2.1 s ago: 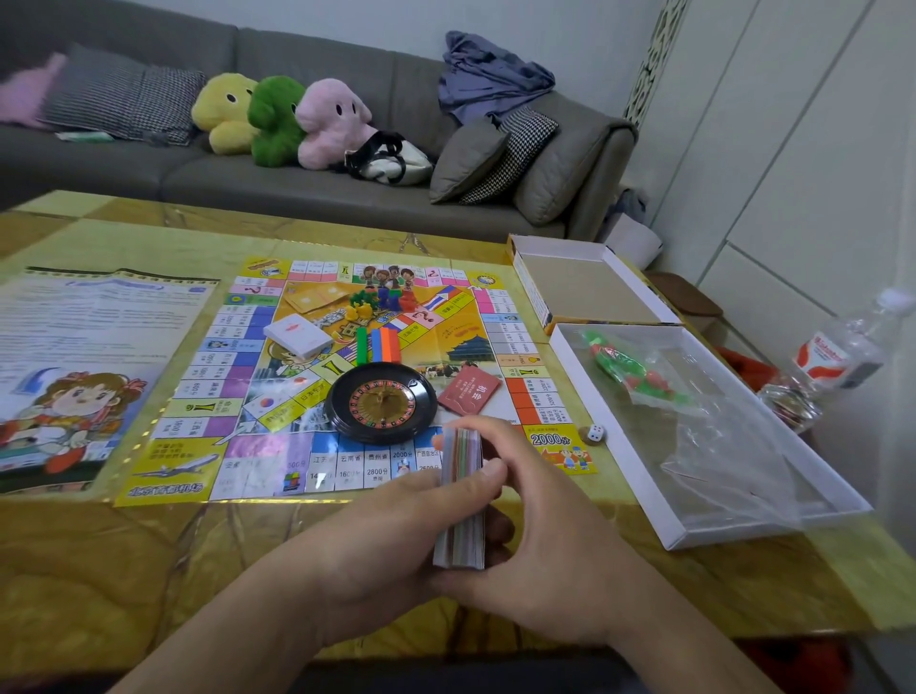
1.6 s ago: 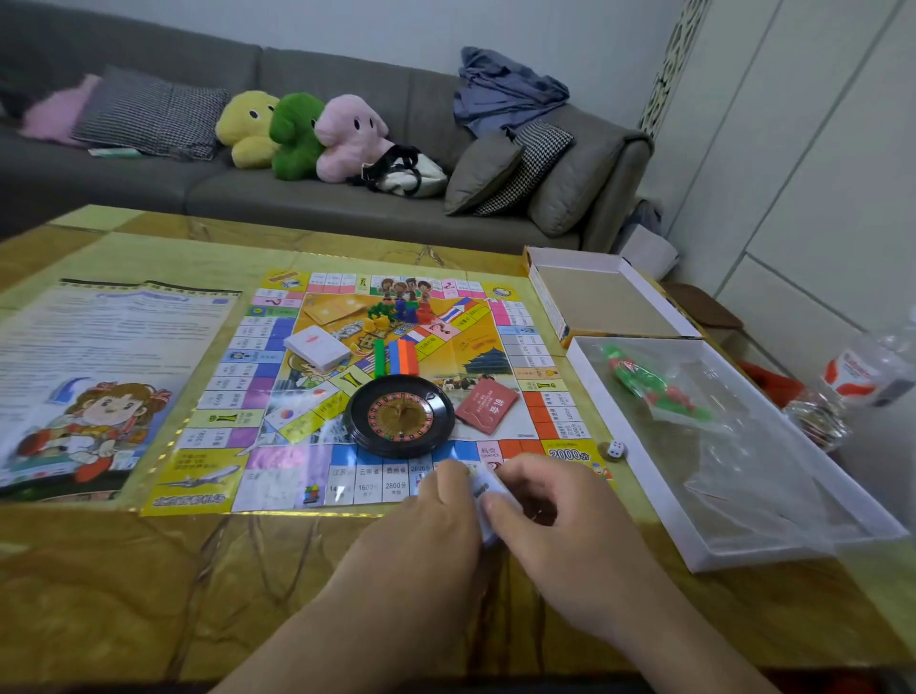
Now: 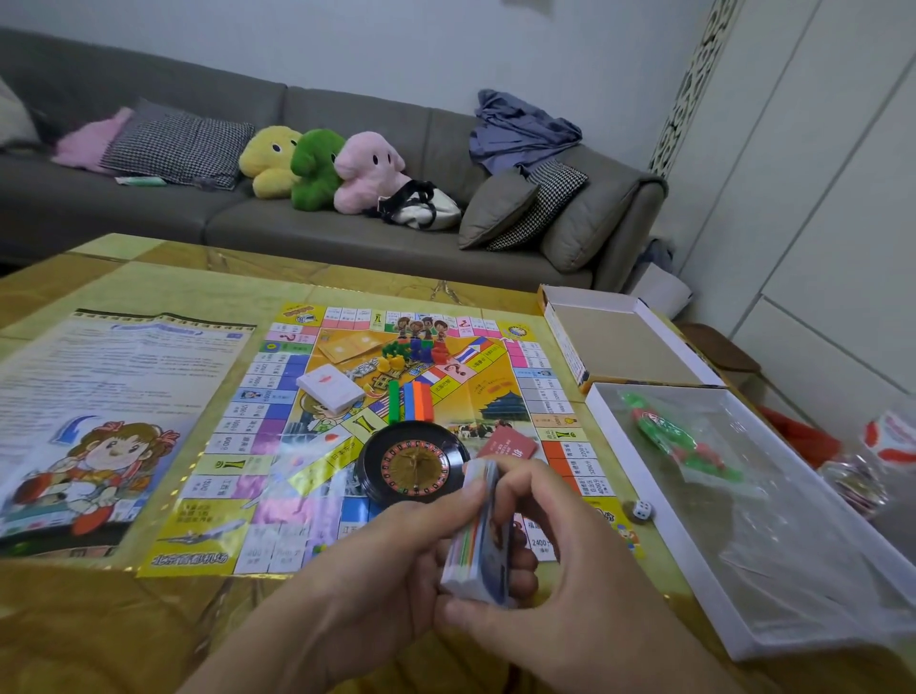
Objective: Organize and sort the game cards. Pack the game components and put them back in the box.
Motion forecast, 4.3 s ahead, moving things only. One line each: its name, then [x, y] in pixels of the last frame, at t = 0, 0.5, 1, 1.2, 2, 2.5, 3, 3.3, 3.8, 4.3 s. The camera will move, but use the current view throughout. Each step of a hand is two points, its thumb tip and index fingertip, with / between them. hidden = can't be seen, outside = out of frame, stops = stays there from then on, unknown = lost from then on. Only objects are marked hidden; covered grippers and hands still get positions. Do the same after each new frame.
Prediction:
deck of blue-and-white game cards: hidden [483, 540] [520, 411] [486, 386] [475, 399] stops

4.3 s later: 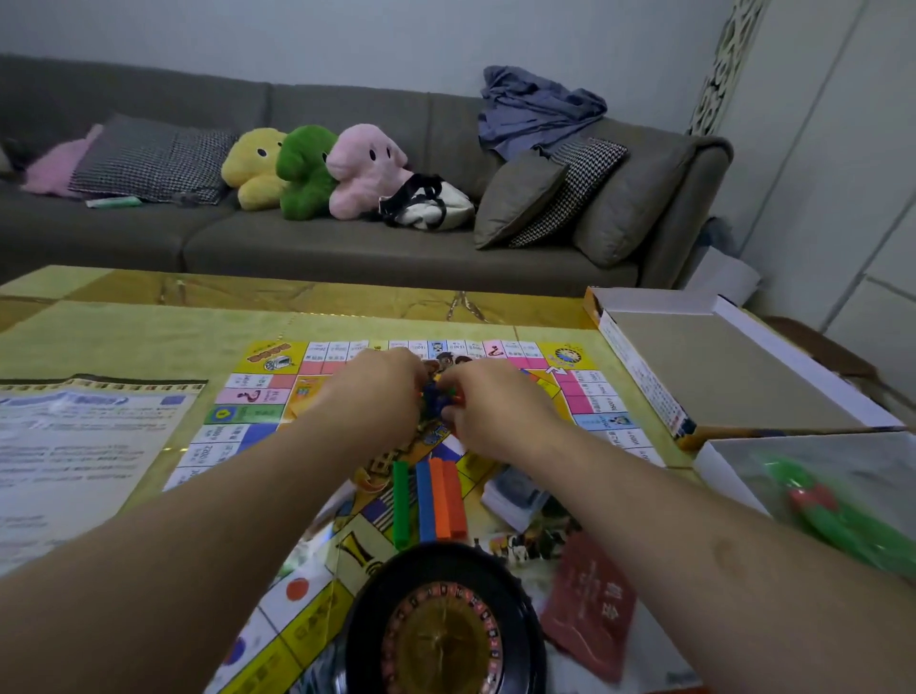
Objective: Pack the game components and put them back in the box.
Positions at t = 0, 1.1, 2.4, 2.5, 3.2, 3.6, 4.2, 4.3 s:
bunch of colored plastic pawns: [434, 401] [439, 412] outside outside outside outside outside outside
white game box tray with plastic bags: [837, 494] [837, 494] [837, 494] [837, 494] [837, 494] [837, 494] [857, 554] [851, 547]
left hand: [415, 399]/[427, 378] [433, 396]/[441, 392] outside outside outside outside outside outside
right hand: [448, 404]/[437, 383] [448, 410]/[438, 401] outside outside outside outside outside outside

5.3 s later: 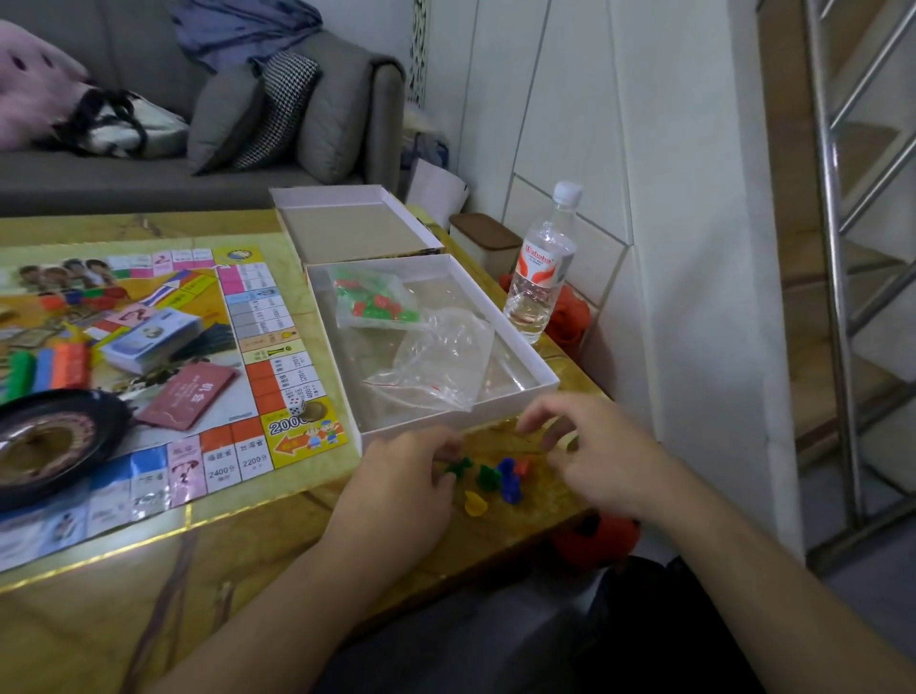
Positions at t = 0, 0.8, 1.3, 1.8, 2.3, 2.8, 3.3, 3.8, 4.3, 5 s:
red plastic pawn: [109, 299] [109, 299] [109, 299] [99, 306] [270, 298] [538, 472] hidden hidden hidden hidden
white die: [312, 411] [312, 411] [312, 411] [312, 411] [312, 411] [312, 411] [312, 411] [312, 411] [321, 425] [436, 486]
left hand: [446, 468]/[467, 431] [430, 459]/[430, 448] outside/[5, 354] outside [143, 364]/[159, 364] [481, 516]/[490, 510] [470, 524]/[476, 521] [338, 442]/[351, 444] [312, 416]/[323, 405] [445, 479]/[449, 459]
right hand: [560, 458]/[520, 435] [546, 440]/[516, 425] [139, 324]/[114, 330] [111, 307]/[100, 302] [268, 305]/[260, 300] [548, 479]/[551, 480] [544, 512]/[527, 529] [505, 474]/[481, 501] [495, 438]/[465, 469] [522, 454]/[493, 480]

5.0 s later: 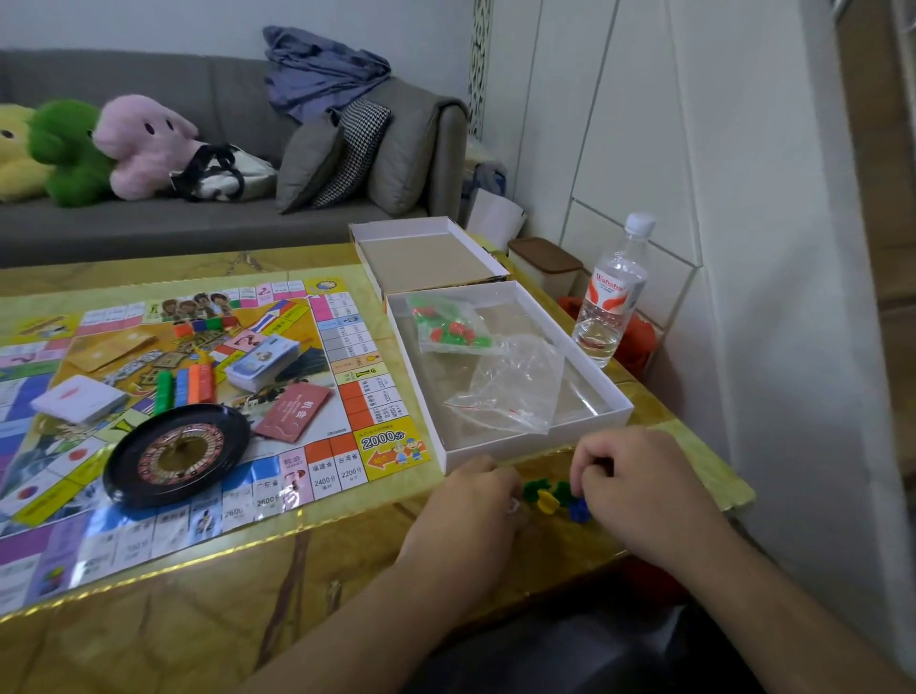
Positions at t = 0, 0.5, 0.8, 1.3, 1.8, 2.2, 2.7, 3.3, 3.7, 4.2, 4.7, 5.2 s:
yellow plastic pawn: [203, 356] [203, 356] [203, 356] [203, 356] [203, 356] [203, 356] [252, 366] [341, 383] [542, 523] [535, 526] [527, 529] hidden
left hand: [526, 499]/[528, 480] [516, 499]/[524, 478] [497, 494]/[516, 478] [459, 494]/[473, 475] [282, 491]/[293, 488] [127, 488]/[138, 489] [113, 434]/[136, 433] [225, 468]/[241, 463] [452, 561]/[471, 554] [445, 520]/[462, 512] [262, 521]/[274, 521] [133, 389]/[139, 392]
right hand: [603, 478]/[577, 502] [599, 479]/[572, 505] [597, 484]/[570, 506] [569, 492]/[539, 508] [433, 505]/[400, 520] [315, 486]/[287, 515] [182, 336]/[192, 336] [348, 387]/[336, 383] [558, 532]/[551, 536] [544, 521]/[527, 525] [366, 505]/[353, 503] [182, 306]/[185, 260]

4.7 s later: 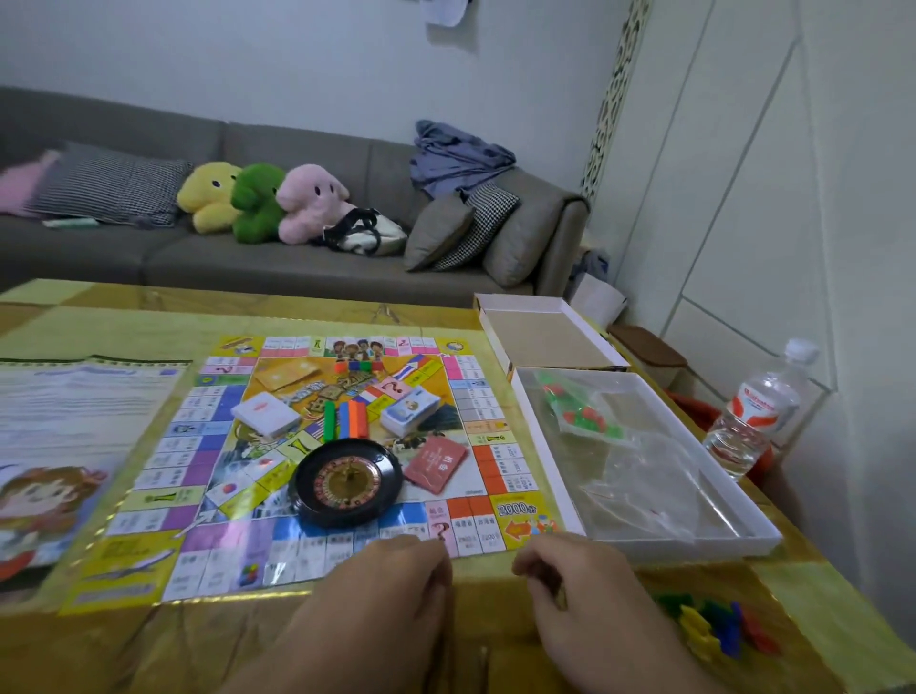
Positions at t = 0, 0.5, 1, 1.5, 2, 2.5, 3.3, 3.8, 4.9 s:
bunch of cartoon character standees: [358, 355] [358, 355] [350, 360] [426, 468] [507, 493] [526, 498] [539, 490] [521, 520] [526, 509]
left hand: [450, 568]/[453, 570] [342, 421]/[346, 425] [335, 431]/[342, 432] [426, 456]/[439, 456] [500, 495]/[504, 496] [521, 496]/[525, 489] [537, 498]/[528, 488] [524, 524]/[515, 510] [512, 509]/[510, 504]
right hand: [526, 575]/[515, 570] [357, 351]/[365, 313] [342, 348]/[347, 349] [413, 453]/[418, 473] [517, 486]/[521, 477] [539, 487]/[533, 481] [538, 496]/[523, 475] [531, 520]/[507, 500] [567, 508]/[543, 495]

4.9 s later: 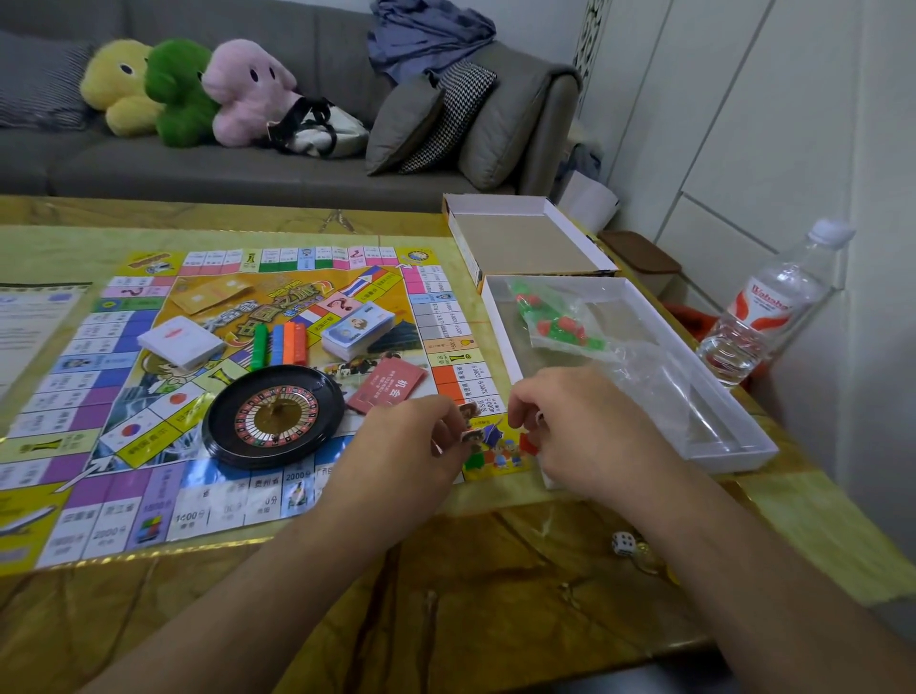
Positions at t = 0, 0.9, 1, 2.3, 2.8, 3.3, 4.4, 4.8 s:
green, blue and orange stacks of chips: [276, 345] [276, 345] [276, 345] [276, 345] [276, 345] [276, 345] [232, 321] [200, 406]
red stack of chips: [301, 343] [301, 343] [301, 343] [301, 343] [301, 343] [301, 343] [259, 342] [235, 409]
left hand: [471, 440]/[469, 434] [471, 438]/[467, 434] [471, 442]/[468, 436] [466, 442]/[464, 434] [396, 444]/[397, 435] [351, 546]/[354, 465] [126, 362]/[141, 384] [229, 405]/[255, 409]
right hand: [537, 435]/[508, 422] [541, 433]/[542, 396] [526, 479]/[540, 413] [599, 471]/[570, 420] [572, 417]/[553, 395] [360, 452]/[342, 450] [206, 304]/[240, 277] [153, 431]/[200, 379]

